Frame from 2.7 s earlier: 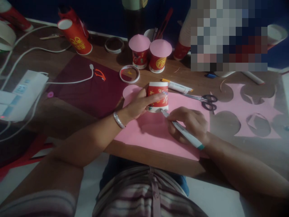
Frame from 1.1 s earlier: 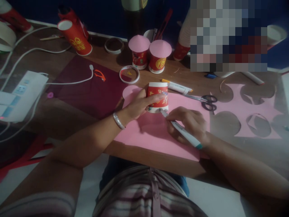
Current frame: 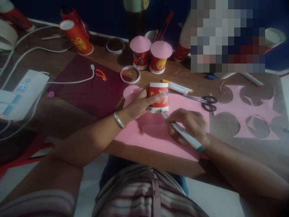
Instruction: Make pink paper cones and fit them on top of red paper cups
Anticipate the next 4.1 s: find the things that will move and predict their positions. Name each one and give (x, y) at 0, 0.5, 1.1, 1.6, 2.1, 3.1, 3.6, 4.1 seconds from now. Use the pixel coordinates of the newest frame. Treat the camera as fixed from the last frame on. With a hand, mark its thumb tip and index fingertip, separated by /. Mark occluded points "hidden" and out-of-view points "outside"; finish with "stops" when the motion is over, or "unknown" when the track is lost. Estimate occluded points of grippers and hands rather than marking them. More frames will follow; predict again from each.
left hand: (168, 97)/(165, 90) (169, 98)/(165, 90) (168, 98)/(165, 90) (168, 98)/(165, 90) (167, 96)/(166, 89) (165, 92)/(166, 89) stops

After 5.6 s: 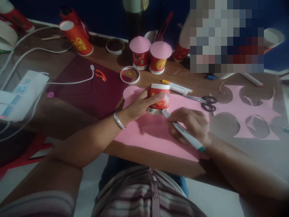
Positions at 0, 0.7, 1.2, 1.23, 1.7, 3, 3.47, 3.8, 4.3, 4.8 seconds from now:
white marker with green end: (184, 132) (181, 131) (183, 129) (183, 129) (183, 129) (183, 129) (183, 132) (182, 132) (183, 135) (178, 137)
left hand: (165, 94)/(165, 89) (166, 95)/(165, 92) (165, 94)/(165, 90) (165, 94)/(165, 90) (166, 94)/(165, 90) (165, 93)/(165, 89) (165, 93)/(164, 89) (165, 93)/(164, 89) (160, 88)/(161, 89) (167, 98)/(163, 90)
right hand: (170, 119)/(169, 123) (168, 119)/(167, 123) (170, 118)/(169, 121) (170, 118)/(169, 121) (171, 116)/(170, 120) (171, 117)/(169, 121) (171, 118)/(168, 123) (169, 119)/(168, 123) (168, 123)/(169, 124) (164, 126)/(164, 127)

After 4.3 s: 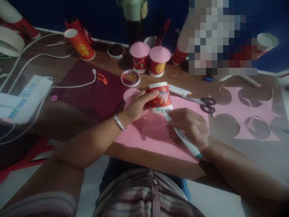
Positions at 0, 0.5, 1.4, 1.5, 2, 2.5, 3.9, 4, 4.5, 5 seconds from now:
left hand: (159, 91)/(160, 92) (166, 100)/(162, 93) stops

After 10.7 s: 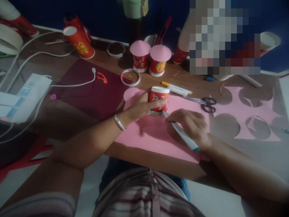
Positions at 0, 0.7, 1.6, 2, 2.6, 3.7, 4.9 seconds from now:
left hand: (167, 102)/(163, 96) (167, 101)/(164, 95) (166, 102)/(163, 94) (167, 101)/(164, 94) (163, 97)/(163, 88) (167, 103)/(164, 92) (166, 103)/(164, 91)

